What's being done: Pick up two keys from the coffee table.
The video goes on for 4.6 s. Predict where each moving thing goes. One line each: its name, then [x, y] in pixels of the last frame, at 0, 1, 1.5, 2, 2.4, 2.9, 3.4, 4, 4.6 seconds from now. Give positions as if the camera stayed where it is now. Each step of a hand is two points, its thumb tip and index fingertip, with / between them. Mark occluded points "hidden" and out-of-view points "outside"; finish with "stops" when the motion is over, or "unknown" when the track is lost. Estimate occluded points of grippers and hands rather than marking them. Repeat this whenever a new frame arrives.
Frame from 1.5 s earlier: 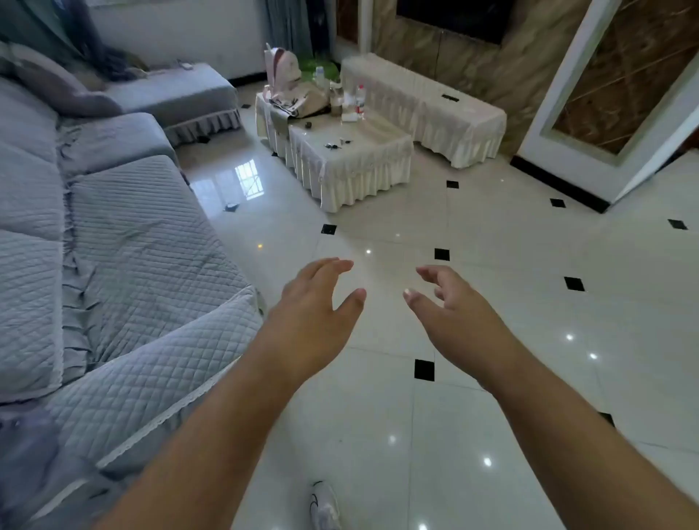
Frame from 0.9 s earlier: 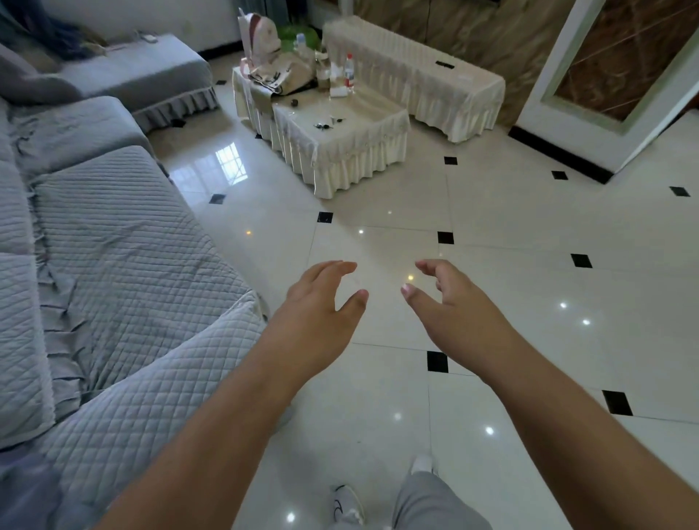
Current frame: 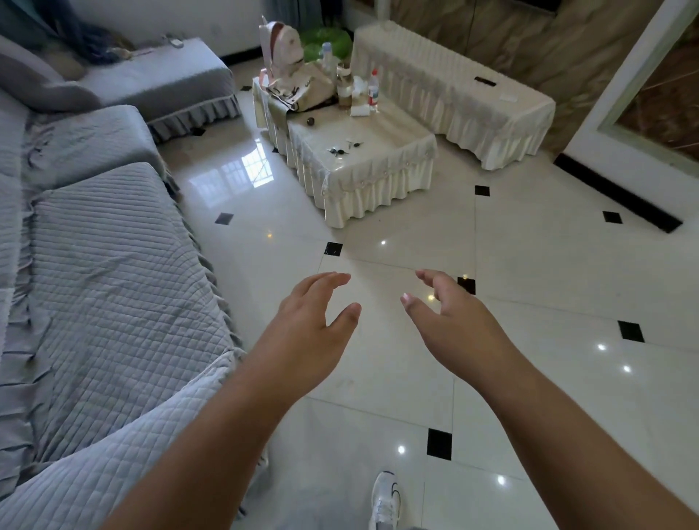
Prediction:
left hand: [356, 302]/[351, 271] [308, 122]/[308, 114] [314, 84]/[312, 82] [340, 42]/[334, 40] [336, 39]/[332, 39] [328, 13]/[326, 14] [321, 14]/[318, 15] [332, 13]/[324, 15] [334, 67]/[329, 70]
right hand: [409, 292]/[418, 265] [352, 129]/[365, 122] [354, 87]/[362, 82] [369, 49]/[373, 47] [365, 39]/[369, 37] [355, 14]/[362, 13] [345, 14]/[349, 15] [348, 15]/[348, 18] [351, 72]/[351, 74]

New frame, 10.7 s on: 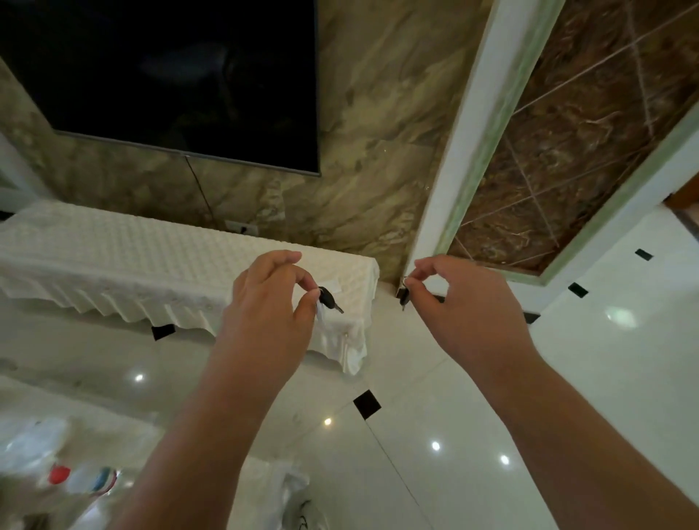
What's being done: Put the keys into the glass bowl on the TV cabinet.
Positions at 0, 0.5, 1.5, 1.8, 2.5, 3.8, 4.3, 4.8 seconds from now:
bunch of black-headed keys with white fob: [327, 299] [242, 233] [146, 202] [85, 202] outside outside outside outside
single black-headed key on a ring: [403, 296] [299, 223] [185, 173] [130, 172] outside outside outside outside
left hand: [313, 288]/[315, 289] [231, 223]/[232, 223] [133, 201]/[131, 200] [70, 203]/[68, 200] outside outside outside outside
right hand: [410, 277]/[411, 281] [298, 206]/[301, 211] [174, 159]/[176, 163] [122, 161]/[125, 164] outside outside outside outside

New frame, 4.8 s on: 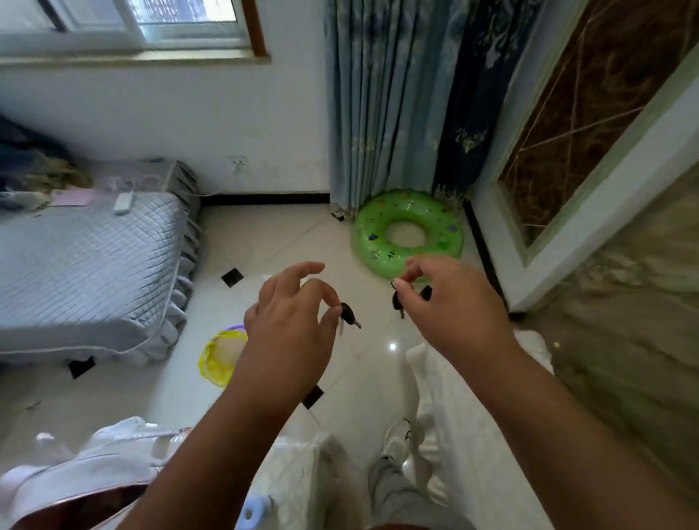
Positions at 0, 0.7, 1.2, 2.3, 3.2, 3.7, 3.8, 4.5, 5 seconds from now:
bunch of black-headed keys with white fob: [346, 315] [444, 159] [536, 146] [536, 289] [528, 334] [524, 352] [524, 353] [523, 358] [521, 362]
single black-headed key on a ring: [398, 301] [487, 156] [587, 166] [539, 341] [526, 367] [523, 373] [520, 374] [516, 378] [523, 366]
left hand: [337, 309]/[339, 306] [440, 155]/[441, 155] [532, 144]/[534, 139] [536, 283]/[537, 282] [527, 330]/[530, 329] [522, 348]/[524, 347] [522, 349]/[524, 349] [522, 354]/[524, 353] [520, 359]/[522, 358]
right hand: [398, 280]/[403, 286] [494, 150]/[496, 156] [598, 181]/[600, 189] [548, 358]/[548, 364] [532, 378]/[529, 380] [527, 383]/[524, 383] [523, 384]/[520, 384] [519, 389]/[518, 392] [534, 377]/[547, 393]

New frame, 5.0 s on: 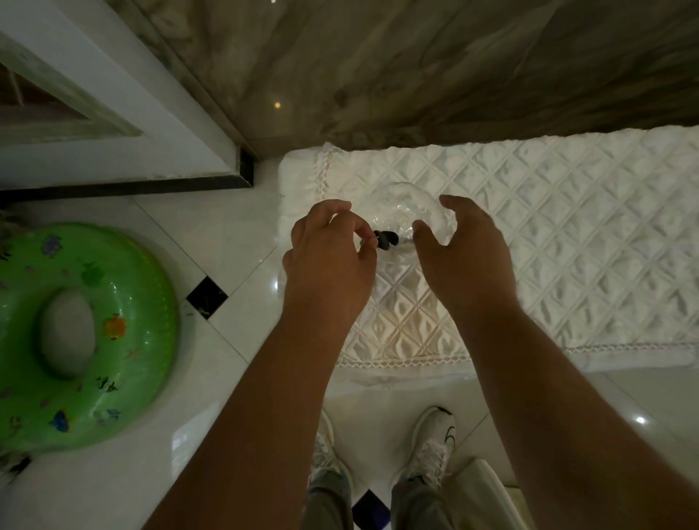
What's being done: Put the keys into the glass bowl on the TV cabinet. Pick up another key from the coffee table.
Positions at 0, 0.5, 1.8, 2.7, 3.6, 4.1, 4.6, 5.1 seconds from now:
bunch of black-headed keys with white fob: [381, 240] [403, 234] hidden hidden hidden hidden hidden hidden
left hand: [372, 239]/[370, 235] [395, 230]/[394, 227] unknown
right hand: [418, 218]/[446, 193] [434, 222]/[461, 199] unknown

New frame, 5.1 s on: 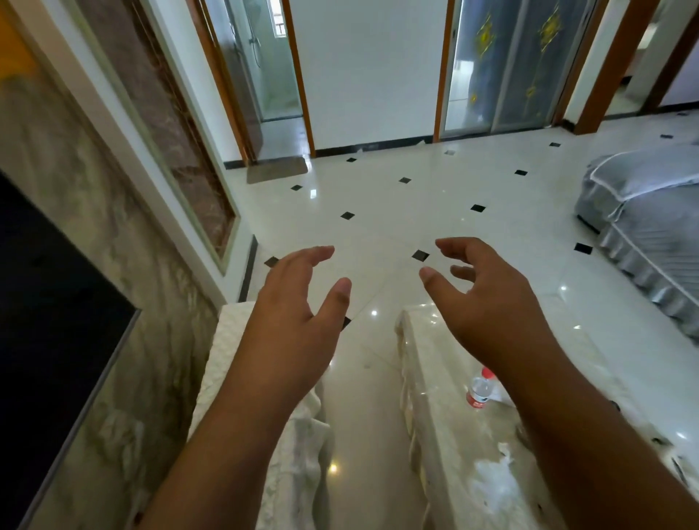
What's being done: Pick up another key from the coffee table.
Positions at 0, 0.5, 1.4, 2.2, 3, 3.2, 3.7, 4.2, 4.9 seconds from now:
left hand: [348, 278]/[335, 242] [319, 203]/[313, 180] [307, 138]/[303, 122] [395, 92]/[398, 81] [400, 80]/[409, 73] [409, 84]/[418, 77] [461, 70]/[470, 62] [520, 72]/[531, 65] [591, 101]/[606, 100]
right hand: [427, 268]/[440, 238] [379, 201]/[394, 179] [347, 133]/[361, 122] [424, 92]/[439, 85] [425, 89]/[442, 86] [435, 91]/[450, 89] [482, 78]/[496, 76] [545, 83]/[561, 83] [588, 124]/[601, 131]

